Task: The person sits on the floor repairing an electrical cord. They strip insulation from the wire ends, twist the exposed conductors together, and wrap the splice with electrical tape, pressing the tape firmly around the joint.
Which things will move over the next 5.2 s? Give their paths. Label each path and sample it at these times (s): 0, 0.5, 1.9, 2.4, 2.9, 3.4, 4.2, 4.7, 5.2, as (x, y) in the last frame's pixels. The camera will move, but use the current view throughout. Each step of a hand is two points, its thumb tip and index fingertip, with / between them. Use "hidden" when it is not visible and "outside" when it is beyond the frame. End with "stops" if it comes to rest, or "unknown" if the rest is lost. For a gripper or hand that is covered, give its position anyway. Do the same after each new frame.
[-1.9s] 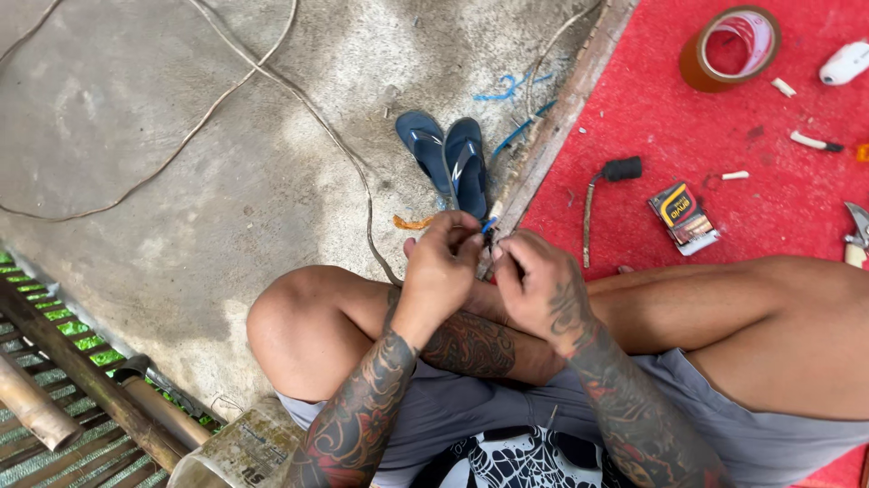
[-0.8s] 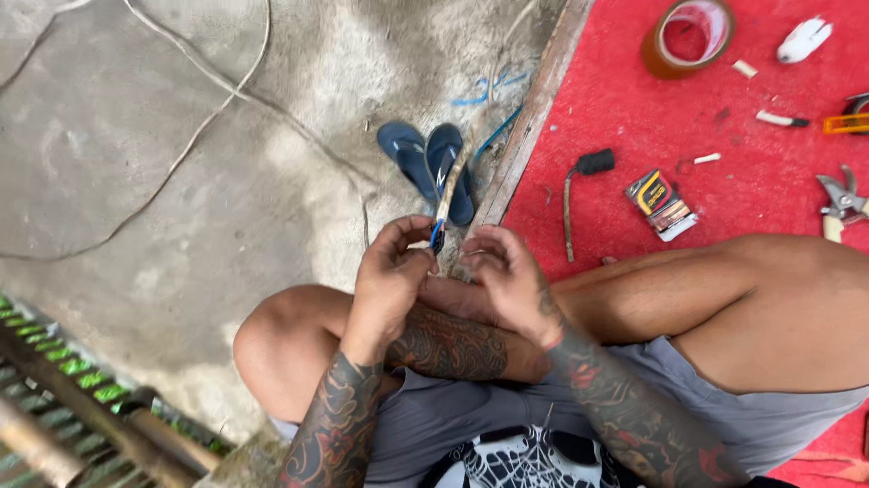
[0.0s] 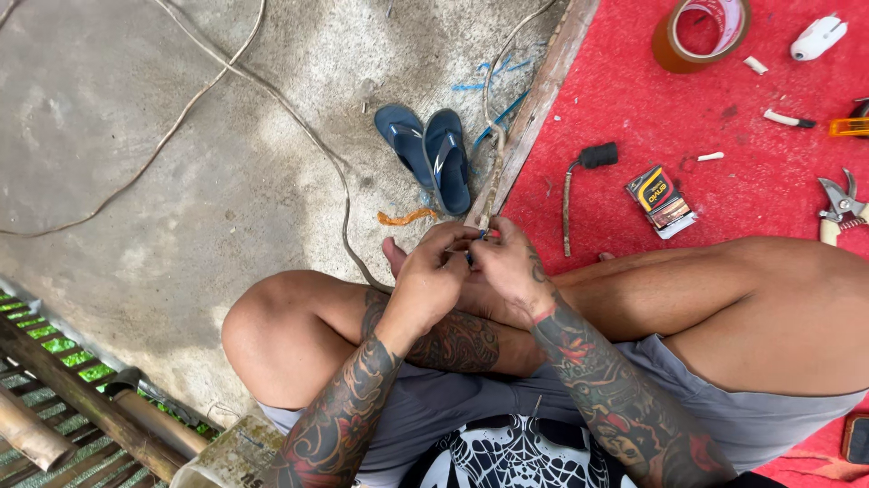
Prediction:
white electrical cord with blue and black spliced wires: (483, 226) (456, 225) (455, 218) (455, 211) (467, 217) (455, 216) (455, 221) (480, 226) (427, 219)
left hand: (462, 253)/(474, 226) (441, 237)/(447, 213) (447, 237)/(445, 208) (447, 230)/(446, 205) (455, 235)/(465, 213) (439, 237)/(438, 197) (440, 231)/(449, 211) (463, 248)/(471, 219) (424, 234)/(422, 209)
right hand: (474, 242)/(472, 227) (467, 247)/(466, 217) (470, 240)/(463, 246) (491, 240)/(486, 229) (474, 237)/(463, 230) (471, 239)/(465, 217) (464, 238)/(457, 216) (470, 242)/(486, 212) (454, 237)/(439, 229)

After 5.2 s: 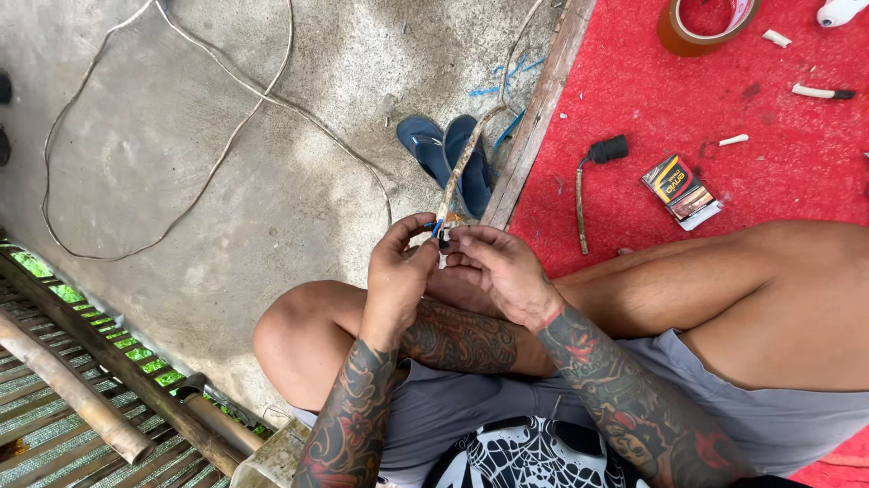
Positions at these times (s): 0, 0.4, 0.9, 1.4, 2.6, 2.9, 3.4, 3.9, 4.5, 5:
white electrical cord with blue and black spliced wires: (439, 225) (460, 228) (476, 232) (483, 231) (477, 225) (472, 221) (488, 227) (483, 216) (478, 208) (465, 208)
left hand: (436, 240)/(433, 216) (445, 239)/(456, 219) (461, 246)/(471, 222) (463, 252)/(473, 221) (467, 237)/(469, 247) (461, 235)/(463, 252) (473, 248)/(474, 249) (475, 240)/(473, 234) (465, 228)/(465, 230) (454, 229)/(455, 234)
right hand: (466, 241)/(452, 234) (471, 247)/(460, 241) (485, 249)/(477, 244) (490, 246)/(487, 217) (494, 241)/(508, 223) (484, 245)/(483, 236) (495, 242)/(490, 248) (497, 230)/(480, 227) (483, 236)/(473, 229) (486, 234)/(473, 219)

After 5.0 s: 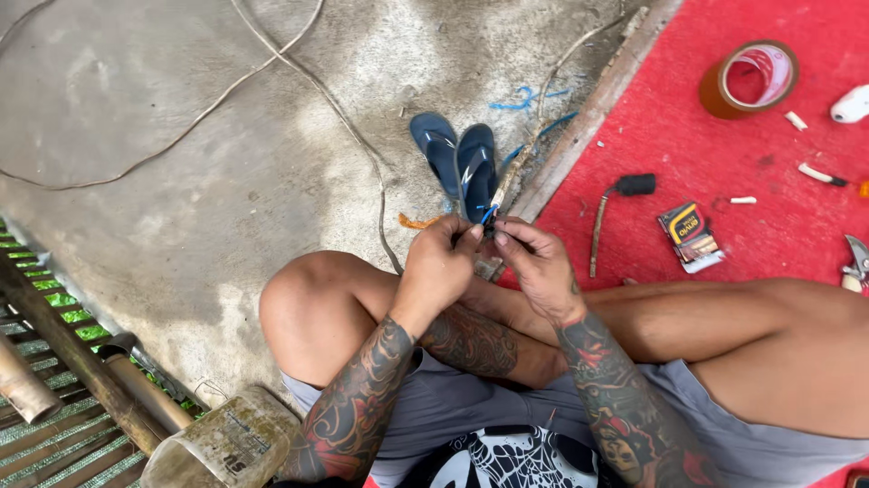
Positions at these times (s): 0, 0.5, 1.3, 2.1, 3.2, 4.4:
white electrical cord with blue and black spliced wires: (490, 213) (492, 218) (476, 216) (509, 229) stops
left hand: (479, 230)/(476, 236) (481, 232)/(479, 238) (467, 230)/(464, 235) (499, 252)/(495, 252) (493, 244)/(493, 241) (495, 244)/(493, 244)
right hand: (502, 243)/(492, 225) (498, 244)/(488, 236) (530, 264)/(521, 263) (516, 231)/(511, 236) (532, 259)/(507, 233) (515, 255)/(509, 239)

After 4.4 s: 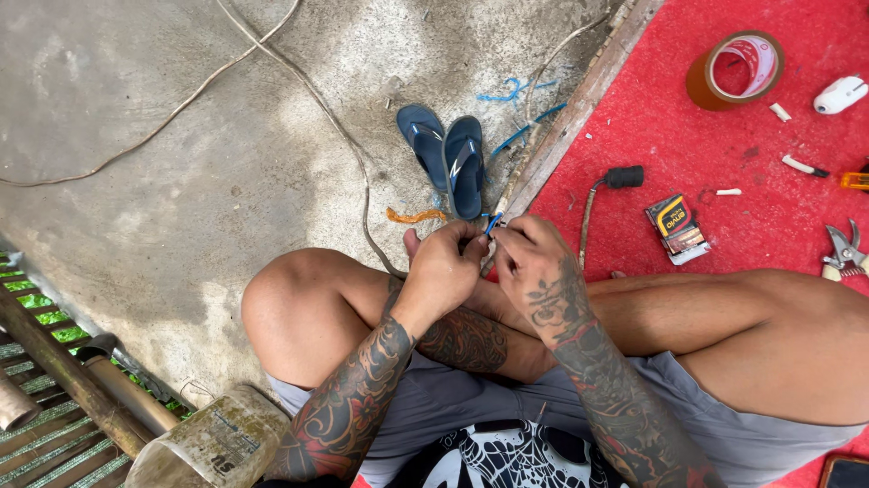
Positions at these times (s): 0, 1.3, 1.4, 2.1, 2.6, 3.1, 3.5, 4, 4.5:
white electrical cord with blue and black spliced wires: (494, 221) (461, 205) (465, 207) (485, 214) (497, 224) (490, 218) (493, 223) (471, 206) (474, 216)
left hand: (483, 238)/(482, 237) (454, 227)/(454, 224) (455, 229)/(454, 226) (474, 235)/(470, 228) (487, 249)/(483, 239) (483, 245)/(481, 237) (485, 245)/(484, 239) (463, 234)/(460, 225) (468, 238)/(466, 225)
right hand: (503, 248)/(497, 232) (485, 231)/(489, 206) (488, 229)/(494, 207) (499, 233)/(502, 232) (508, 221)/(515, 218) (506, 241)/(497, 228) (502, 235)/(516, 227) (488, 259)/(489, 225) (485, 242)/(475, 228)

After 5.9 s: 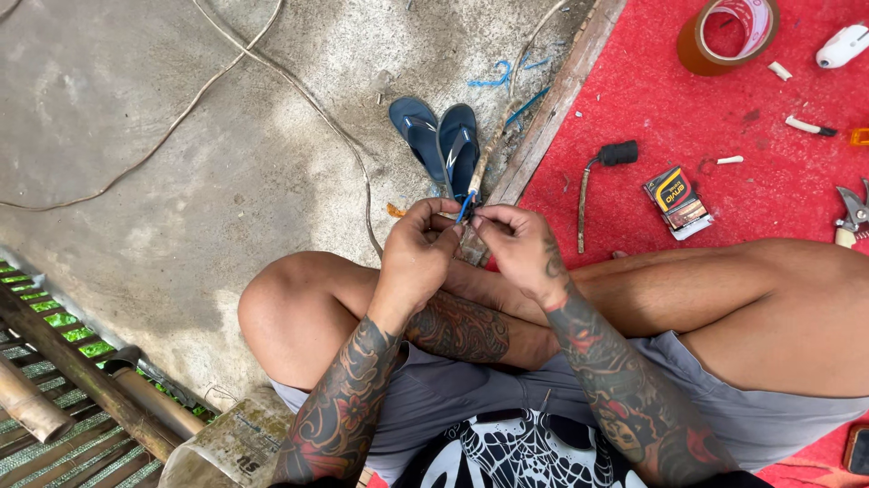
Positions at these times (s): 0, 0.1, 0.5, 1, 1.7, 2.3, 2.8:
right hand: (475, 226)/(470, 219) (482, 226)/(484, 219) (495, 234)/(481, 238) (489, 215)/(488, 210) (491, 218)/(474, 221) (484, 224)/(473, 219) (490, 220)/(502, 215)

